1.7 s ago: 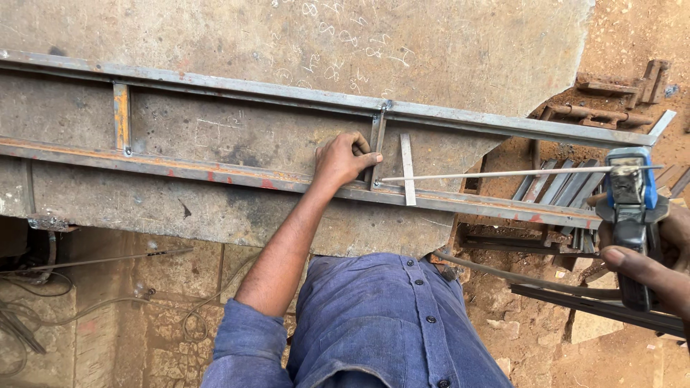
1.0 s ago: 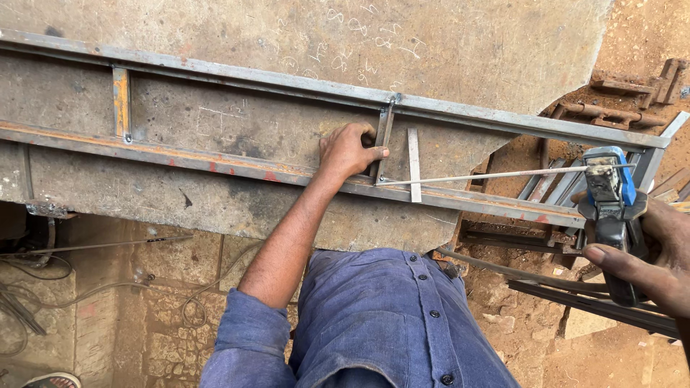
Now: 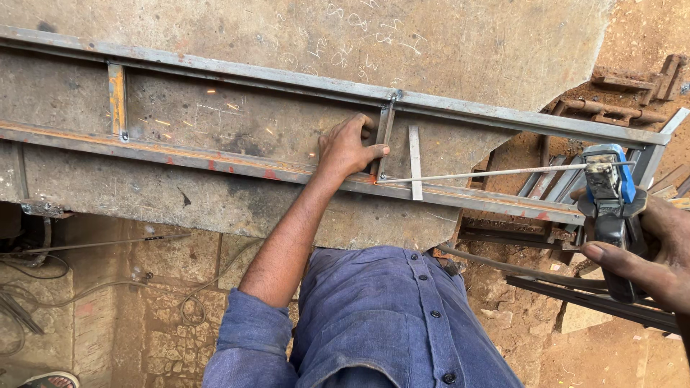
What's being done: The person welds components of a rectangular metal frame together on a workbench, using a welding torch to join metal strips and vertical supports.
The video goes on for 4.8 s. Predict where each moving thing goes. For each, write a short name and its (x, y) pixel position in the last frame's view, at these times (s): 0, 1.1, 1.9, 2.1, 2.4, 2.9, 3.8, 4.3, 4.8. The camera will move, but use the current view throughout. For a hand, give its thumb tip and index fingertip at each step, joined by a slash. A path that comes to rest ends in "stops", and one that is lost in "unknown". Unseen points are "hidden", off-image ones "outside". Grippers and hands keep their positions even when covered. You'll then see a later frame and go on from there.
blue and black welding electrode holder: (610, 213) (610, 243) (605, 233) (596, 231) (595, 229) (557, 300) (590, 246) (592, 246) (593, 241)
left hand: (387, 153)/(370, 128) (385, 150)/(371, 138) (388, 150)/(371, 139) (388, 150)/(371, 140) (388, 149)/(371, 140) (388, 152)/(371, 143) (386, 151)/(369, 144) (386, 149)/(368, 134) (388, 149)/(364, 125)
right hand: (580, 249)/(586, 205) (567, 291)/(586, 233) (562, 285)/(583, 230) (559, 284)/(579, 233) (564, 282)/(581, 230) (546, 315)/(549, 246) (554, 293)/(570, 238) (552, 291)/(570, 233) (557, 287)/(572, 235)

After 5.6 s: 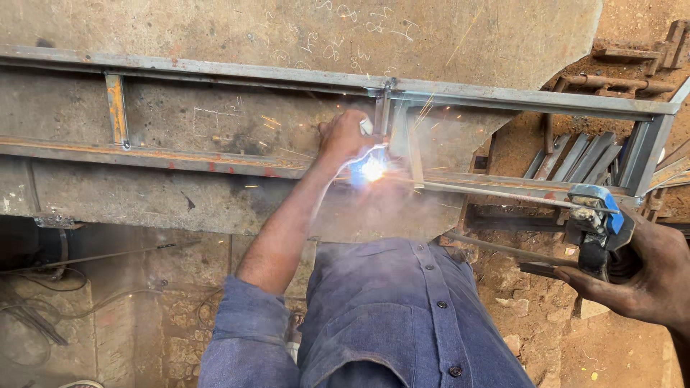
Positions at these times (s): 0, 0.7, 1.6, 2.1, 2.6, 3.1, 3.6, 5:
blue and black welding electrode holder: (596, 226) (609, 283) (528, 266) (469, 292) (494, 278) (534, 256) (536, 253) (503, 242)
left hand: (388, 144)/(370, 135) (386, 140)/(369, 132) (342, 125)/(328, 107) (341, 125)/(325, 107) (339, 123)/(323, 106) stops
right hand: (564, 276)/(576, 220) (618, 288)/(590, 263) (508, 270)/(516, 238) (441, 301)/(469, 264) (462, 296)/(483, 255) (511, 266)/(519, 233) (510, 266)/(520, 228) (503, 240)/(490, 212)

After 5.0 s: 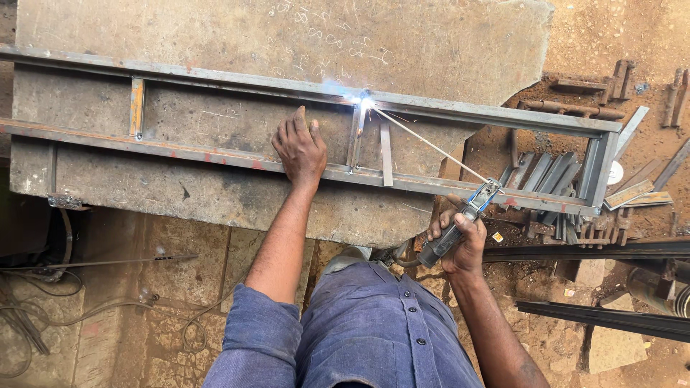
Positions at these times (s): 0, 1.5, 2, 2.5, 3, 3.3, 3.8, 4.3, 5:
blue and black welding electrode holder: (461, 222) (550, 158) (534, 141) (535, 137) (536, 137) (540, 143) (610, 153) outside (642, 292)
short flat metal strip: (386, 154) (386, 154) (386, 154) (386, 154) (386, 154) (386, 154) (398, 148) (358, 154) (379, 141)
left hand: (314, 123)/(300, 108) (319, 118)/(295, 96) (313, 119)/(288, 98) (315, 118)/(289, 98) (302, 123)/(290, 103) (363, 168)/(361, 176) (422, 183)/(407, 184) (399, 178)/(383, 170) (419, 163)/(415, 162)
right hand: (460, 217)/(450, 197) (543, 165)/(518, 150) (530, 156)/(504, 137) (535, 152)/(503, 133) (535, 153)/(503, 135) (540, 154)/(506, 138) (637, 153)/(585, 143) outside/(687, 227) (602, 288)/(637, 281)

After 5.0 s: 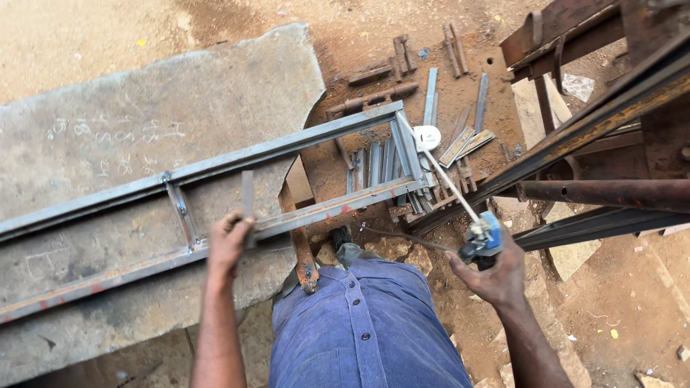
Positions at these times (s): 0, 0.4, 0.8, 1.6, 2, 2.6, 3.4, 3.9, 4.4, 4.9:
blue and black welding electrode holder: (482, 239) (471, 231) (469, 222) (472, 218) (473, 215) (473, 214) (473, 211) (473, 218) (471, 305) (455, 304)
short flat metal strip: (248, 205) (286, 168) (286, 164) (286, 163) (285, 161) (284, 161) (284, 159) (285, 157) (279, 149) (279, 147)
left hand: (252, 219)/(253, 218) (294, 182)/(291, 183) (291, 178)/(292, 181) (289, 178)/(291, 183) (288, 177)/(291, 181) (287, 176)/(289, 180) (287, 176)/(288, 179) (286, 174)/(286, 176) (279, 169)/(280, 171) (277, 169)/(277, 171)
right hand: (450, 252)/(475, 230) (439, 250)/(464, 226) (438, 243)/(464, 222) (441, 239)/(465, 214) (441, 237)/(464, 212) (441, 235)/(465, 209) (442, 233)/(466, 207) (440, 238)/(465, 214) (435, 314)/(463, 297) (423, 316)/(452, 294)

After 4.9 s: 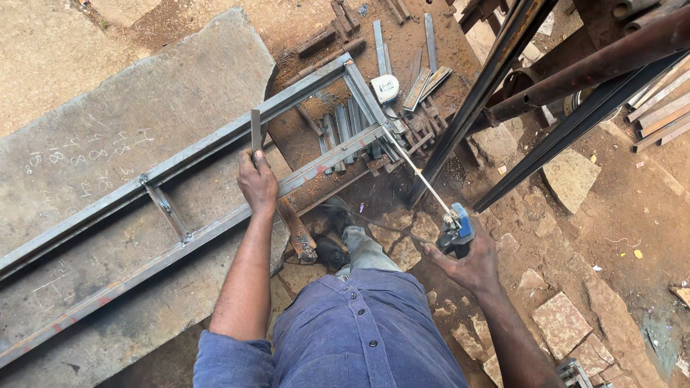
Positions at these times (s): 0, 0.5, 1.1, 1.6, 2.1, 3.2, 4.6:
blue and black welding electrode holder: (456, 228) (454, 224) (455, 219) (456, 218) (457, 216) (457, 213) (452, 224)
right hand: (429, 249)/(451, 221) (428, 245)/(449, 219) (428, 240)/(448, 216) (429, 238)/(449, 217) (428, 237)/(450, 215) (430, 234)/(453, 212) (425, 247)/(448, 207)

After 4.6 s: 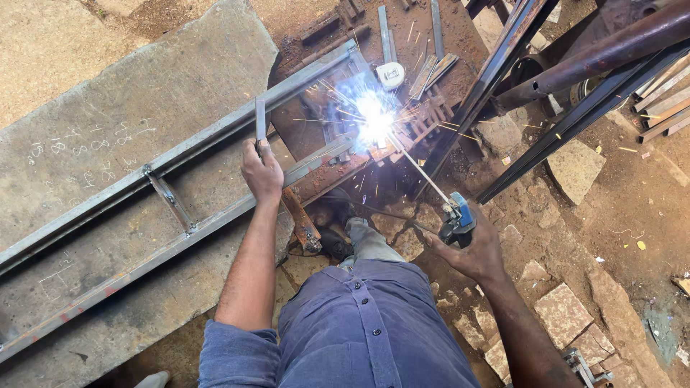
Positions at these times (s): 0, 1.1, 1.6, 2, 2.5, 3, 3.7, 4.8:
blue and black welding electrode holder: (457, 218) (456, 215) (456, 211) (464, 212) (466, 217) (461, 217) (487, 210) (167, 291)
short flat metal strip: (261, 124) (262, 125) (262, 123) (261, 123) (261, 124) (262, 124) (251, 127) outside
left hand: (263, 141)/(262, 146) (263, 142)/(263, 147) (264, 142)/(264, 147) (262, 141)/(264, 145) (263, 142)/(265, 146) (263, 142)/(264, 145) (256, 145)/(261, 149) outside
right hand: (430, 241)/(454, 201) (432, 237)/(448, 215) (431, 234)/(448, 209) (433, 232)/(457, 202) (438, 241)/(457, 215) (434, 239)/(454, 208) (452, 229)/(473, 210) (161, 255)/(153, 282)

